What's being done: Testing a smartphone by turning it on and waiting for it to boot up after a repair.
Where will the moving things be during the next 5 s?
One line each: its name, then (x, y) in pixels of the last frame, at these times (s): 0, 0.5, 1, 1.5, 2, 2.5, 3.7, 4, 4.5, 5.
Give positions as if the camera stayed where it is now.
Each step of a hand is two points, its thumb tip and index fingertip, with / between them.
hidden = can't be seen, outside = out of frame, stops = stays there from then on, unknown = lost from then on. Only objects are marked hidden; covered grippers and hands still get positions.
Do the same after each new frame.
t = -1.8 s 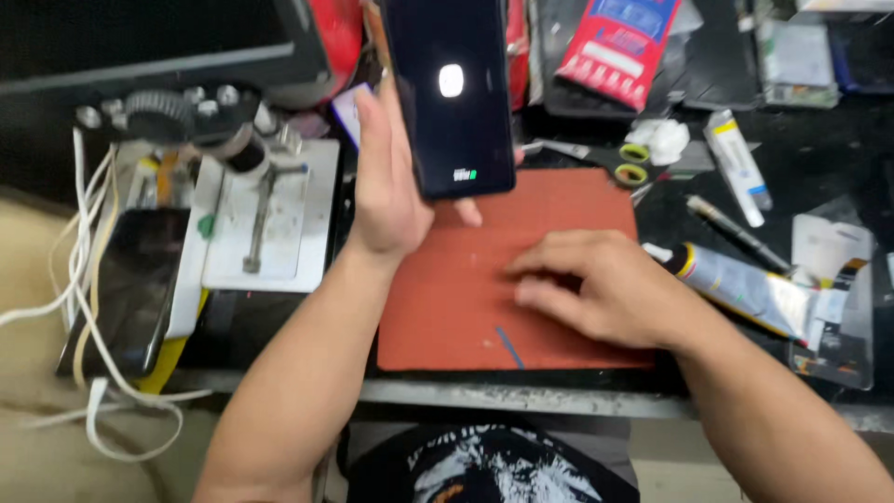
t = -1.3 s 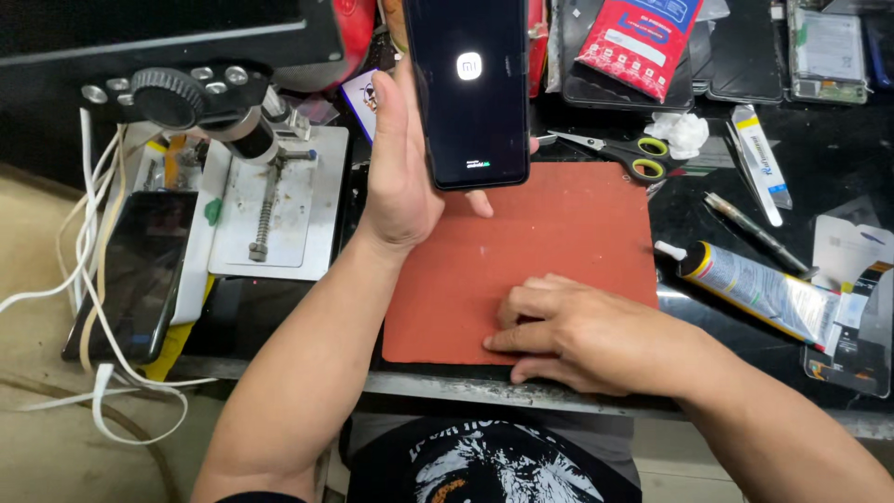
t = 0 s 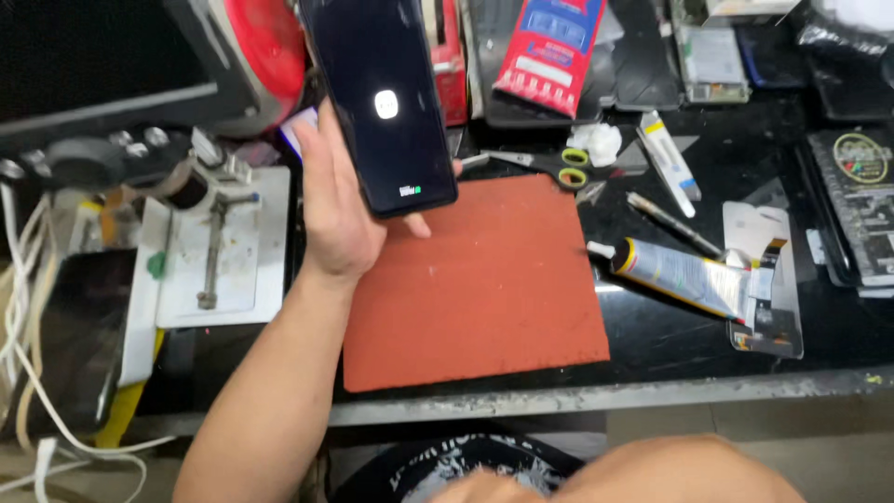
black smartphone with Mi boot logo: (386, 102) (393, 101) (389, 112) (447, 140) (457, 146) stops
left hand: (302, 130)/(374, 67) (314, 130)/(387, 78) (308, 139)/(384, 81) (377, 160)/(433, 120) (389, 161)/(448, 134) (396, 161)/(448, 140) (397, 159)/(463, 134) (395, 157)/(465, 130) (395, 157)/(464, 131) (393, 156)/(455, 135)

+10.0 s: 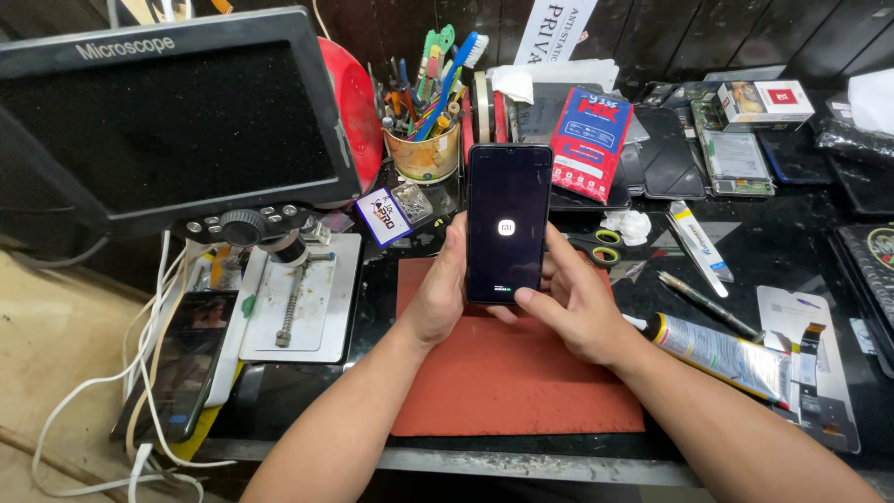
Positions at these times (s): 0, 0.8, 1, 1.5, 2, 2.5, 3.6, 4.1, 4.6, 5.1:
black smartphone with Mi boot logo: (507, 225) (516, 225) (521, 225) (526, 227) (519, 223) (507, 225) (501, 228) (492, 214) (456, 192) (432, 177)
left hand: (454, 226)/(503, 211) (465, 237)/(503, 203) (475, 237)/(509, 195) (488, 250)/(517, 199) (471, 235)/(503, 196) (459, 231)/(499, 209) (451, 224)/(497, 210) (429, 220)/(474, 193) (405, 206)/(450, 168) (362, 193)/(422, 158)
right hand: (519, 288)/(526, 211) (522, 286)/(531, 204) (527, 278)/(534, 201) (530, 275)/(535, 200) (530, 276)/(533, 204) (524, 291)/(529, 209) (517, 306)/(523, 217) (515, 300)/(526, 213) (517, 300)/(534, 214) (576, 225)/(567, 207)

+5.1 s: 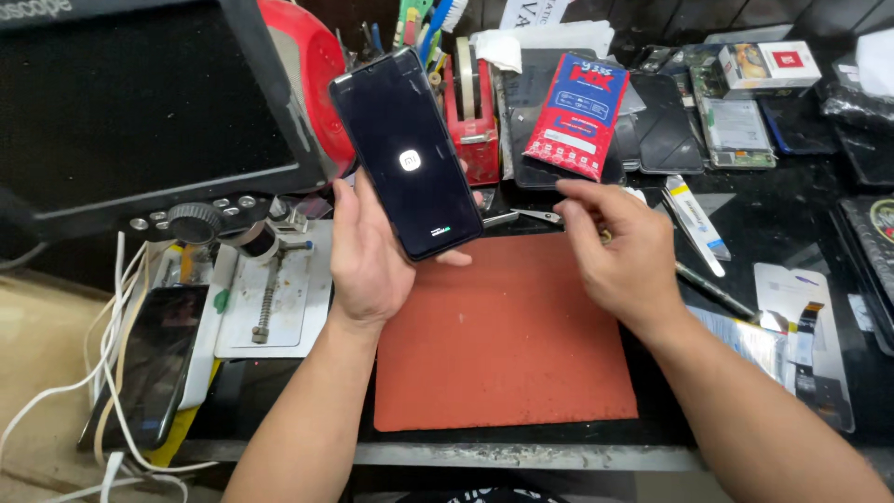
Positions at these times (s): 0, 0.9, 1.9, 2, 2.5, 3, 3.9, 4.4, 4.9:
black smartphone with Mi boot logo: (408, 158) (418, 164) (437, 174) (433, 173) (436, 178) (439, 182) (449, 190) stops
silver and yellow glue tube: (738, 340) (736, 243) (752, 219) stops
crumpled white tissue ball: (620, 203) (620, 203) (646, 133) (613, 98) (534, 64) stops
left hand: (329, 178)/(396, 136) (351, 189)/(401, 131) (372, 190)/(432, 150) (371, 191)/(427, 150) (371, 195)/(425, 156) (377, 200)/(425, 159) (389, 210)/(446, 166) stops
right hand: (567, 206)/(557, 186) (711, 271)/(737, 246) (655, 133)/(669, 129) (618, 95)/(634, 94) (519, 123)/(512, 105) (565, 200)/(555, 191) (611, 235)/(610, 228) (604, 237)/(598, 232) (597, 239)/(596, 229)

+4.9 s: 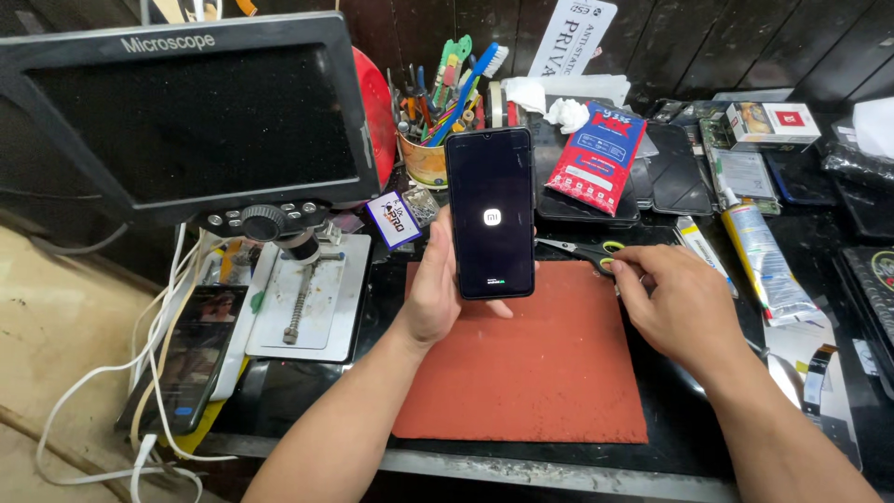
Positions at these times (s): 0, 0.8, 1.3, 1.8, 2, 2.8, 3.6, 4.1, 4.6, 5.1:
right hand: (617, 269)/(615, 260) (618, 269)/(615, 263) (618, 269)/(613, 262) (618, 269)/(614, 261) (619, 268)/(615, 261) (622, 267)/(614, 263) (672, 259)/(632, 229) (697, 249)/(645, 223) (672, 242)/(635, 258) (648, 270)/(630, 218)

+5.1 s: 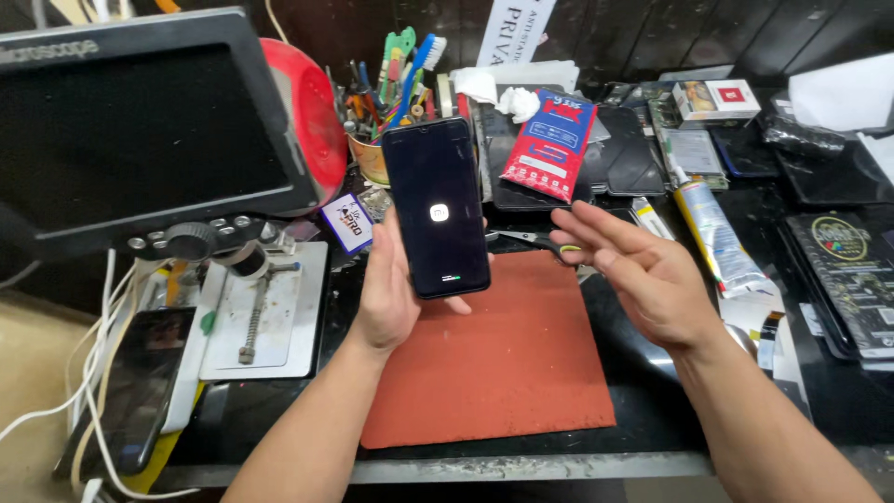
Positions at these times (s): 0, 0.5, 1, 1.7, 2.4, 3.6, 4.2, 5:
right hand: (598, 256)/(578, 205) (613, 233)/(578, 234) (594, 255)/(578, 203) (590, 253)/(581, 198) (586, 250)/(564, 220) (582, 264)/(570, 206) (592, 247)/(566, 220) (572, 259)/(545, 239)

